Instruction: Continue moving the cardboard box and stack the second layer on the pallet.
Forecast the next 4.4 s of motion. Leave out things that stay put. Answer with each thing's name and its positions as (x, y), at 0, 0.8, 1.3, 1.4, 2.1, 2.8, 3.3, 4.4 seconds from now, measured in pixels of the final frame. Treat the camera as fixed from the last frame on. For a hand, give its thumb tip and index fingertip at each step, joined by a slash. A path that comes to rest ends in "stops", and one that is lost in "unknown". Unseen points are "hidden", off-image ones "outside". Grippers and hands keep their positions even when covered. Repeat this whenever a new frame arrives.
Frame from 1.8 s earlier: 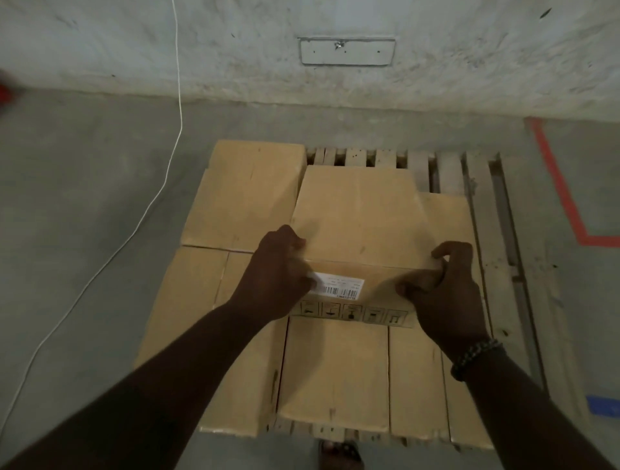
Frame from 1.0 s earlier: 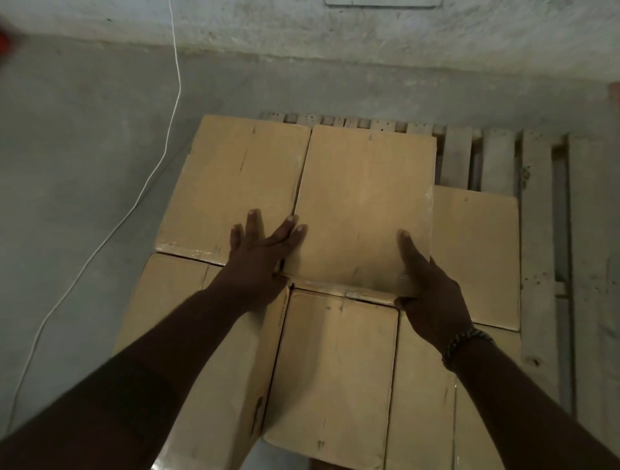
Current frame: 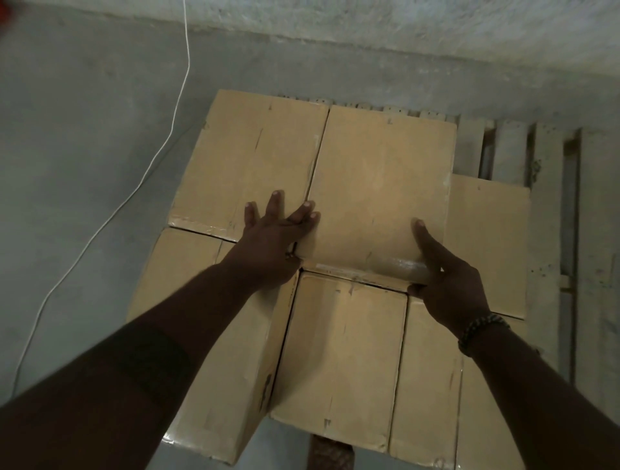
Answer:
left hand: (296, 256)/(316, 208) (286, 319)/(285, 271) outside outside outside outside outside unknown
right hand: (413, 291)/(424, 222) (379, 348)/(406, 294) outside outside outside outside outside outside

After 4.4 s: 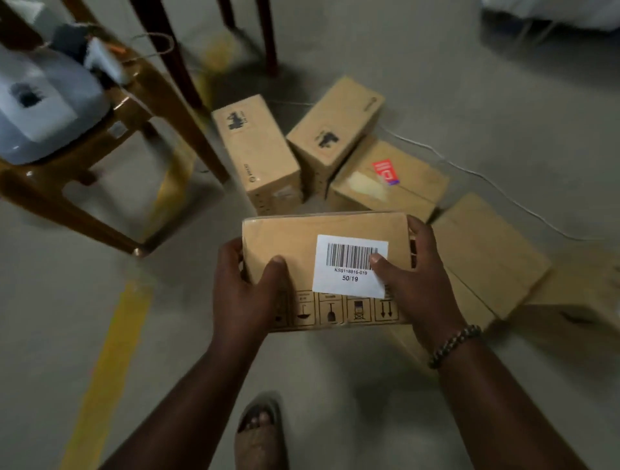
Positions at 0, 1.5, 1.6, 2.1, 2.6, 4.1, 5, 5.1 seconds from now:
cardboard box with 50/19 barcode label: (327, 270) hidden outside outside outside outside stops

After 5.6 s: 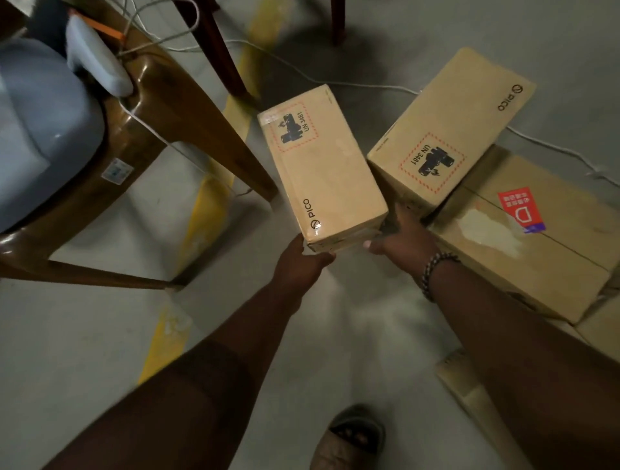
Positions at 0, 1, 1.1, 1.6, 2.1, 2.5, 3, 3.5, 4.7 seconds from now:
PICO cardboard box with torn label: (323, 170) outside outside outside outside hidden hidden hidden hidden
left hand: (332, 253)/(310, 232) outside outside outside outside unknown
right hand: (362, 247)/(385, 208) outside outside outside outside unknown

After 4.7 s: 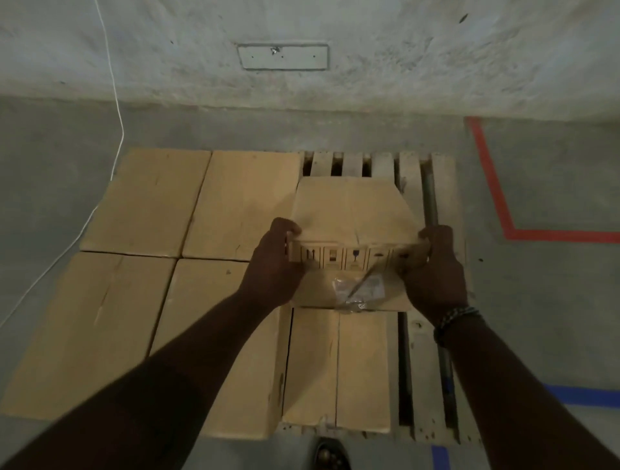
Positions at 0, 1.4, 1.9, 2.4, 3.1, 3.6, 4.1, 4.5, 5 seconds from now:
PICO cardboard box with torn label: (356, 240) (346, 217) stops
left hand: (309, 262)/(298, 230) (290, 266)/(288, 232) (269, 337)/(267, 297) outside/(119, 445) outside outside outside outside outside
right hand: (405, 259)/(419, 237) (386, 277)/(391, 225) (350, 349)/(364, 313) outside/(175, 464) outside outside outside outside outside

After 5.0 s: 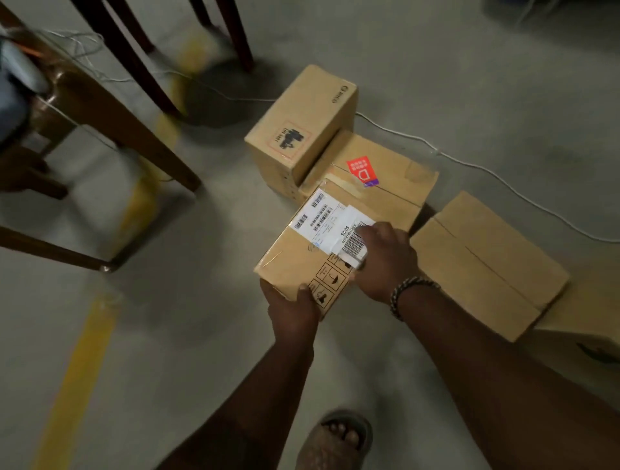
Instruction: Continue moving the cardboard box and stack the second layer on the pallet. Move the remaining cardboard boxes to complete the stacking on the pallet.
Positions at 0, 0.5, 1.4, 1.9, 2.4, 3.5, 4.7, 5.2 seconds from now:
cardboard box with 50/25 barcode label: (318, 248) (320, 260) outside hidden hidden hidden hidden hidden
right hand: (351, 272)/(357, 229) (364, 241)/(375, 230) unknown

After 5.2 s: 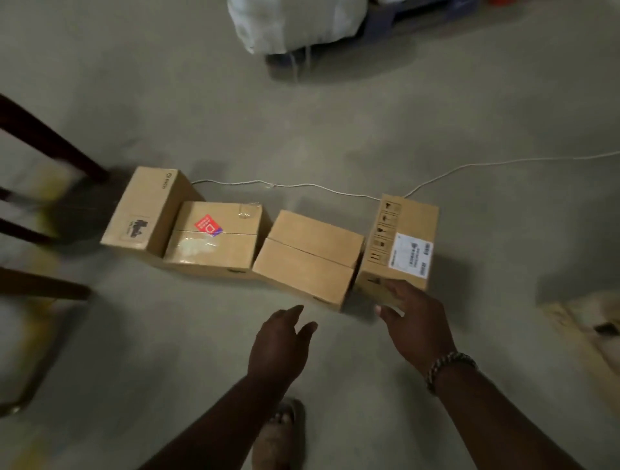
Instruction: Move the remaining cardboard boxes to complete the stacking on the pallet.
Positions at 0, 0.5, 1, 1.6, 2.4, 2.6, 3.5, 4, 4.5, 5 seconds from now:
cardboard box with square shipping label: (399, 247) (399, 247) (389, 255) (504, 223) outside outside outside outside outside outside
left hand: (315, 321)/(301, 302) (382, 256)/(376, 269) (406, 244)/(391, 263) (518, 194)/(478, 188) outside outside outside outside stops
right hand: (378, 310)/(383, 283) (395, 234)/(397, 213) (413, 228)/(417, 206) (575, 205)/(598, 203) unknown

